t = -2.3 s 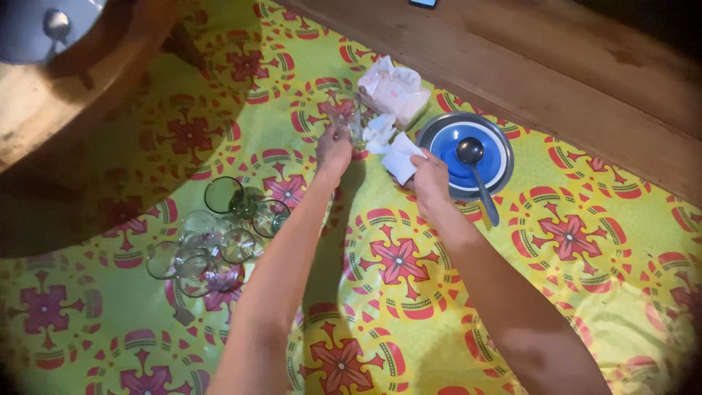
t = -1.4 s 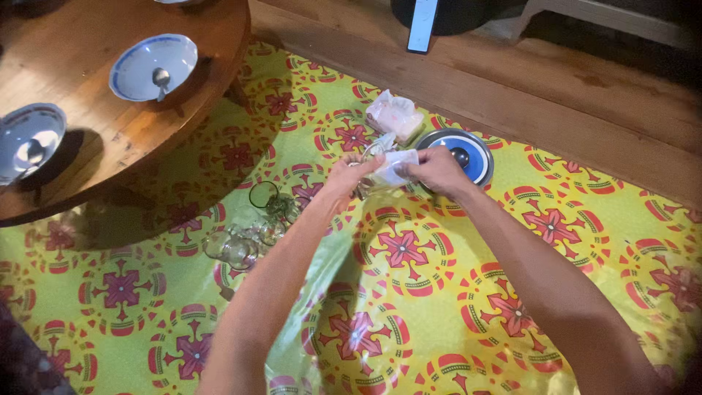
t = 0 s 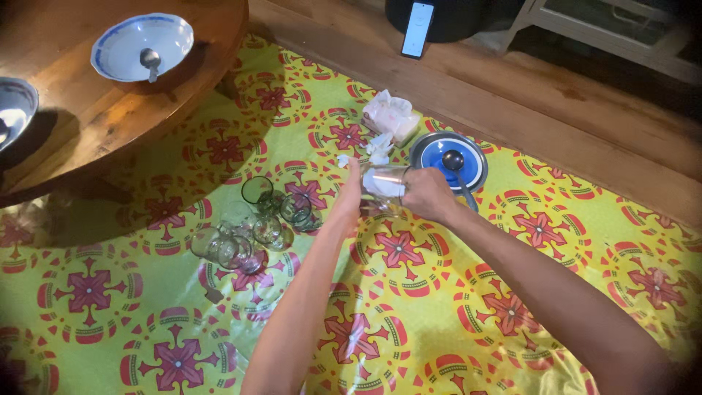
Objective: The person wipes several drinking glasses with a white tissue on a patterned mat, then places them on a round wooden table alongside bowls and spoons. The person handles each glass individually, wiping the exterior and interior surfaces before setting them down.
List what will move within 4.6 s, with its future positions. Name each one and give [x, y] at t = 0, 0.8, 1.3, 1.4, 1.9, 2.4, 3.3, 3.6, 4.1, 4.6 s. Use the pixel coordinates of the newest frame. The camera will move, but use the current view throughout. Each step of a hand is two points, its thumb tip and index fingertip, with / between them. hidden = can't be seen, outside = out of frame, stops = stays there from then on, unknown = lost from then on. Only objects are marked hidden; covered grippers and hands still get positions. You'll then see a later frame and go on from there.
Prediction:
clear glass mug: [383, 182] [382, 189] [380, 184] [379, 190] [376, 190] [374, 191] [375, 185] [376, 186] [375, 186] [369, 185]
right hand: [389, 194]/[379, 174] [397, 200]/[387, 191] [399, 195]/[385, 189] [399, 205]/[398, 200] [389, 204]/[369, 181] [390, 199]/[365, 182] [394, 200]/[363, 180] [387, 200]/[362, 182] [396, 202]/[369, 187] [392, 189]/[381, 196]

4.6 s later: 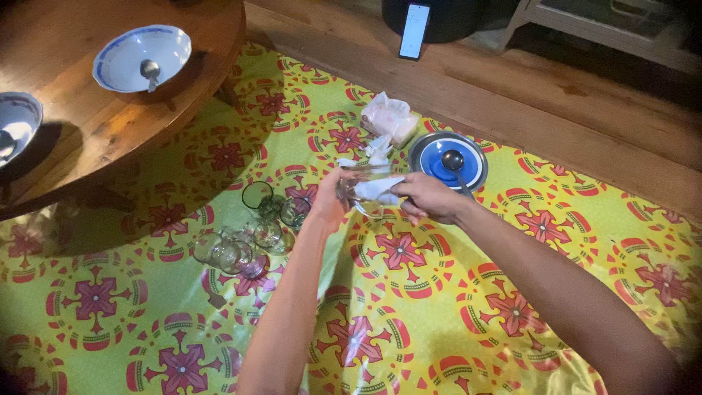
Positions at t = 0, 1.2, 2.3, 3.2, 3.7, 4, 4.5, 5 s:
left hand: [348, 171]/[361, 172] [353, 165]/[360, 175] [350, 159]/[371, 179] [355, 158]/[360, 180] [350, 167]/[362, 171] [341, 160]/[351, 174] [354, 164]/[361, 165] [357, 172]/[361, 159]
right hand: [389, 187]/[378, 195] [399, 185]/[383, 187] [389, 191]/[372, 187] [388, 191]/[369, 190] [386, 181]/[376, 186] [397, 177]/[380, 177] [385, 182]/[371, 187] [386, 180]/[376, 185]

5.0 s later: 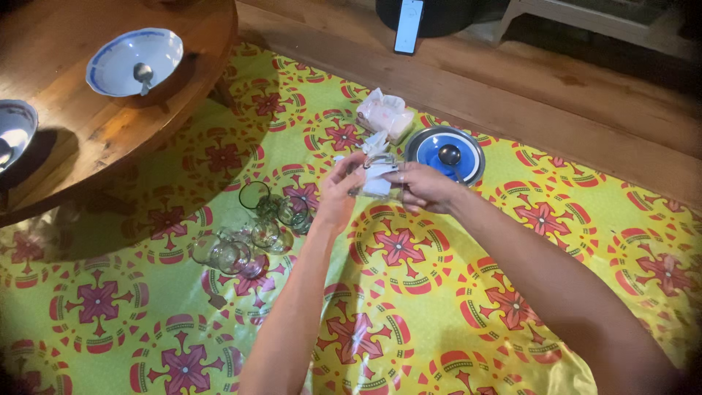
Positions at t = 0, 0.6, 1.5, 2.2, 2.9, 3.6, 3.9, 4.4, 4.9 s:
clear glass mug: [376, 181] [372, 185] [358, 171] [363, 155] [362, 147] [354, 147] [359, 153] stops
white tissue: [378, 179] [376, 185] [381, 158] [389, 169] [388, 162] [384, 153] [399, 130] [381, 132] [375, 129]
left hand: [359, 169]/[363, 156] [353, 170]/[360, 168] [359, 161]/[360, 172] [379, 167]/[357, 152] [373, 151]/[353, 148] [360, 141]/[357, 149] [351, 139]/[359, 146] [344, 133]/[368, 141] [347, 133]/[368, 141]
right hand: [389, 176]/[379, 182] [388, 185]/[374, 184] [398, 179]/[384, 158] [390, 179]/[384, 177] [398, 178]/[386, 165] [396, 163]/[394, 175] [412, 138]/[409, 132] [388, 143]/[382, 128] [379, 152]/[371, 125]

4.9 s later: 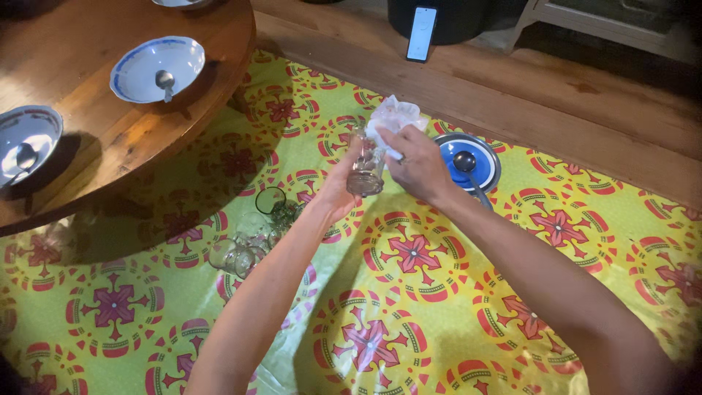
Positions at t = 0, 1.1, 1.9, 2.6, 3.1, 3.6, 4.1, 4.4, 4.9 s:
white tissue: [383, 135] [369, 153] [379, 140] [377, 137] [378, 137] [370, 151] [370, 156] [393, 151] [391, 146]
left hand: [355, 139]/[375, 147] [342, 141]/[369, 147] [348, 140]/[370, 148] [350, 139]/[366, 142] [350, 137]/[373, 143] [342, 138]/[364, 145] [351, 138]/[369, 141] [359, 147]/[366, 150] [363, 147]/[361, 150]
right hand: [387, 157]/[378, 132] [393, 171]/[367, 154] [404, 162]/[378, 137] [403, 165]/[377, 137] [395, 163]/[377, 135] [395, 176]/[369, 153] [395, 186]/[367, 165] [408, 165]/[392, 142] [398, 162]/[387, 133]

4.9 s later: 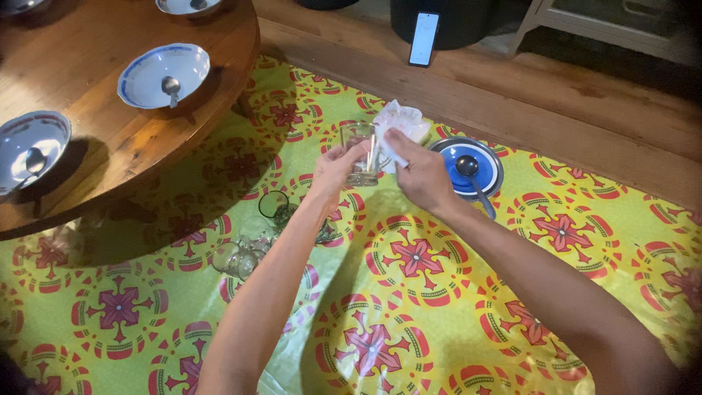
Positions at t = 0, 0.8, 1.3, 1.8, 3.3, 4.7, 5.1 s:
clear glass mug: [360, 154] [364, 163] [357, 153] [353, 152] [350, 143] stops
white tissue: [392, 146] [395, 151] [378, 149] [376, 160] [360, 158] [369, 155] [376, 162]
left hand: [364, 147]/[363, 150] [361, 145]/[369, 156] [351, 137]/[360, 148] [352, 140]/[353, 146] [341, 127]/[354, 136] [336, 124]/[354, 127] [341, 127]/[351, 134]
right hand: [399, 162]/[388, 133] [404, 150]/[398, 152] [388, 169]/[377, 143] [391, 176]/[375, 157] [377, 173]/[359, 158] [381, 164]/[366, 147] [387, 163]/[380, 153]

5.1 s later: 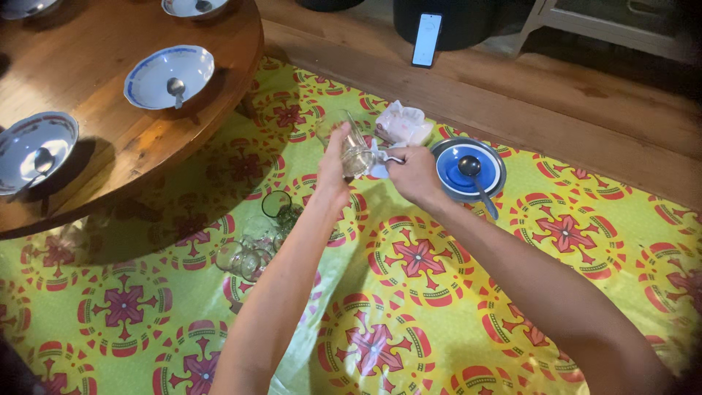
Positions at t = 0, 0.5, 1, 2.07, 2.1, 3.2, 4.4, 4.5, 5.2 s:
clear glass mug: [349, 145] [351, 140] [348, 142] [351, 142] [351, 142] [355, 142] [367, 133] [365, 135] [367, 144]
white tissue: [378, 161] [380, 166] [365, 131] [379, 147] [380, 142] [364, 169] [382, 162] [384, 164] [405, 152]
left hand: [343, 127]/[354, 133] [343, 123]/[354, 133] [340, 124]/[358, 135] [337, 125]/[352, 139] [338, 125]/[352, 139] [338, 129]/[351, 139] [373, 140]/[348, 126] [379, 147]/[354, 129] [372, 158]/[354, 131]
right hand: [390, 162]/[383, 153] [384, 165]/[383, 170] [375, 155]/[368, 123] [373, 158]/[381, 144] [375, 152]/[382, 141] [374, 178]/[362, 163] [389, 154]/[387, 143] [390, 155]/[387, 143] [409, 149]/[405, 143]

